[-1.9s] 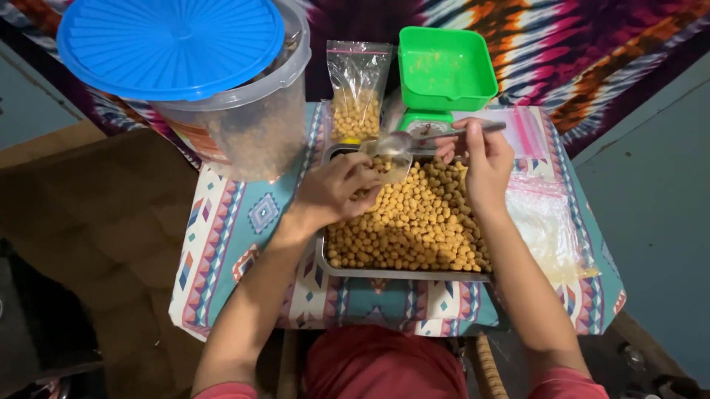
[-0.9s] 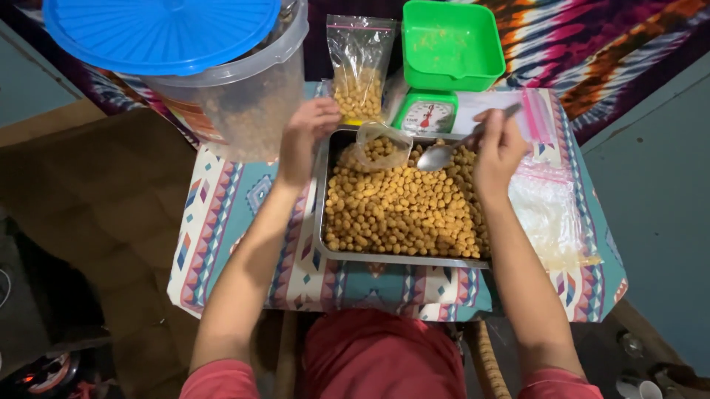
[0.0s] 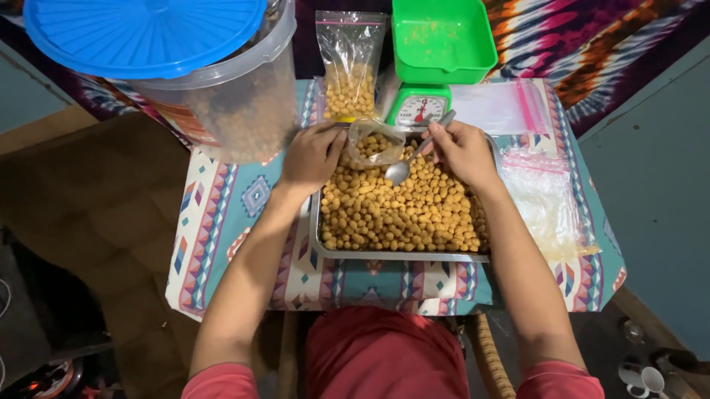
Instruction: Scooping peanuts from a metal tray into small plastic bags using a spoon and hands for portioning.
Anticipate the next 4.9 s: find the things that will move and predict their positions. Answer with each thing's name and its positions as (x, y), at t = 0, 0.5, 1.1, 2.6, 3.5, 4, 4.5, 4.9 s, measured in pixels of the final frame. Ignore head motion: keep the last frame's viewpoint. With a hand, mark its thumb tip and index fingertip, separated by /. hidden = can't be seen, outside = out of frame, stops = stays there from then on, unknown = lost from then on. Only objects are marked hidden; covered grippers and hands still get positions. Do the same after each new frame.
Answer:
metal spoon: (418, 151) (419, 154) (420, 157) (424, 144) (429, 145) (424, 157) (424, 164) (422, 167)
right hand: (431, 125)/(426, 144) (427, 122)/(424, 144) (434, 120)/(426, 141) (434, 124)/(434, 134) (445, 117)/(432, 131) (433, 124)/(426, 139) (428, 128)/(423, 142) (423, 131)/(420, 149)

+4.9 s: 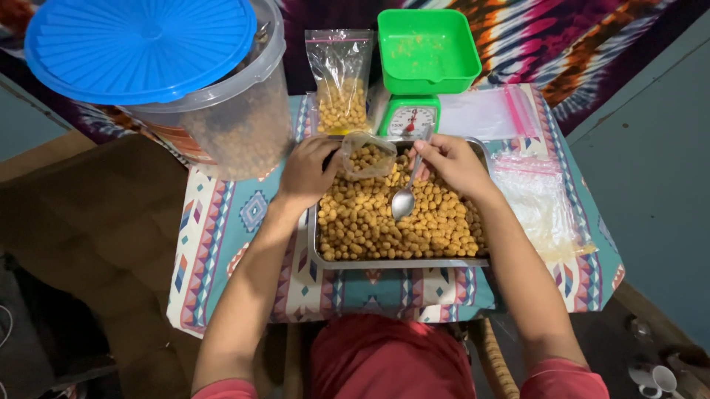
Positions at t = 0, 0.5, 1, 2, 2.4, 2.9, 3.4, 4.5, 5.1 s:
metal spoon: (414, 175) (414, 171) (413, 172) (425, 161) (427, 147) (441, 129) (413, 159) (423, 158) (427, 132)
right hand: (412, 141)/(411, 158) (419, 137)/(415, 162) (413, 139)/(413, 166) (440, 123)/(430, 136) (461, 128)/(446, 132) (480, 113)/(458, 115) (421, 136)/(415, 153) (441, 122)/(425, 138) (455, 126)/(437, 125)

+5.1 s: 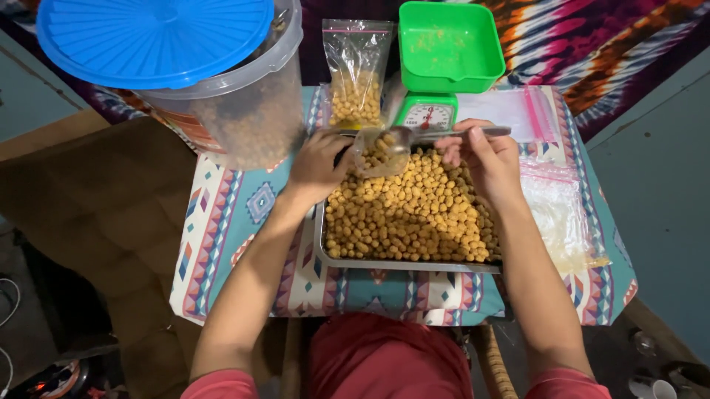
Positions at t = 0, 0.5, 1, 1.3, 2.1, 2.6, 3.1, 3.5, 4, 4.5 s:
metal spoon: (444, 133) (478, 130) (424, 161) (427, 163) (428, 170) (428, 166) (426, 164) (426, 167) (423, 171) (443, 158)
right hand: (475, 129)/(455, 127) (524, 114)/(498, 117) (434, 139)/(424, 153) (430, 142)/(426, 160) (439, 136)/(429, 155) (441, 133)/(431, 150) (436, 139)/(427, 155) (433, 141)/(427, 164) (427, 145)/(424, 166) (466, 122)/(448, 137)

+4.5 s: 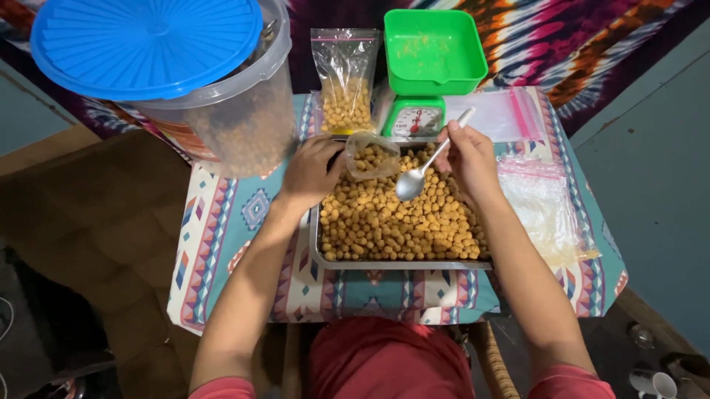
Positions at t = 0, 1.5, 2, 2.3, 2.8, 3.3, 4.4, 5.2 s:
metal spoon: (432, 158) (419, 175) (423, 165) (422, 164) (429, 159) (424, 160) (420, 174) (419, 170)
left hand: (346, 154)/(344, 148) (345, 155)/(344, 148) (345, 156)/(344, 149) (344, 156)/(344, 148) (344, 157)/(343, 148) (344, 157)/(343, 149) outside/(531, 375) unknown
right hand: (452, 123)/(435, 138) (421, 142)/(418, 165) (436, 129)/(423, 149) (437, 128)/(424, 147) (445, 126)/(429, 143) (439, 127)/(426, 146) (422, 148)/(422, 170) (421, 145)/(420, 166)

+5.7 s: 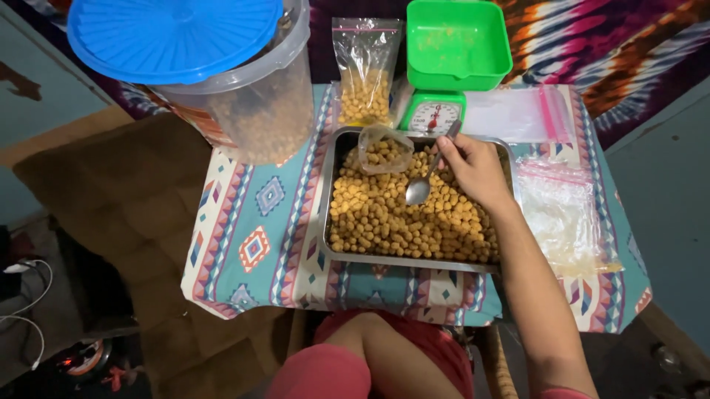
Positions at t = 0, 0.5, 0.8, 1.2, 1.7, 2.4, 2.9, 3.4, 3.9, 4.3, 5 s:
metal spoon: (433, 165) (434, 165) (436, 165) (439, 164) (436, 156) (436, 168) (443, 163) (450, 149) (440, 130) (473, 131) (436, 151)
open small plastic bag of peanuts: (382, 152) (382, 152) (382, 152) (382, 152) (384, 150) (384, 149) (385, 149) (384, 147) (385, 145) (385, 145) (378, 132)
right hand: (441, 141)/(437, 162) (442, 138)/(433, 155) (444, 139)/(447, 165) (444, 134)/(443, 162) (446, 128)/(438, 147) (431, 142)/(438, 173) (450, 129)/(442, 152) (473, 117)/(456, 129) (463, 126)/(450, 128) (518, 108)/(490, 115) (448, 128)/(436, 150)

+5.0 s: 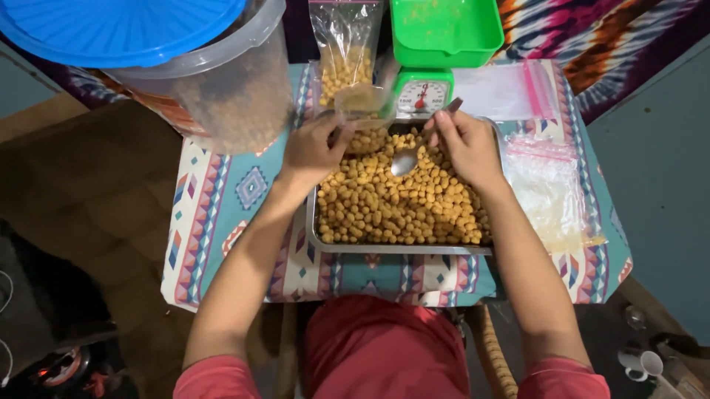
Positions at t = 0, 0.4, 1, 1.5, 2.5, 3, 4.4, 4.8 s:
metal spoon: (425, 139) (418, 152) (420, 148) (442, 107) (419, 137) (417, 139) (427, 105) (485, 85)
right hand: (437, 113)/(425, 137) (425, 120)/(420, 145) (435, 113)/(424, 135) (476, 77)/(454, 91) (429, 119)/(422, 134) (429, 109)/(423, 128) (452, 69)/(437, 83) (522, 79)/(499, 82)

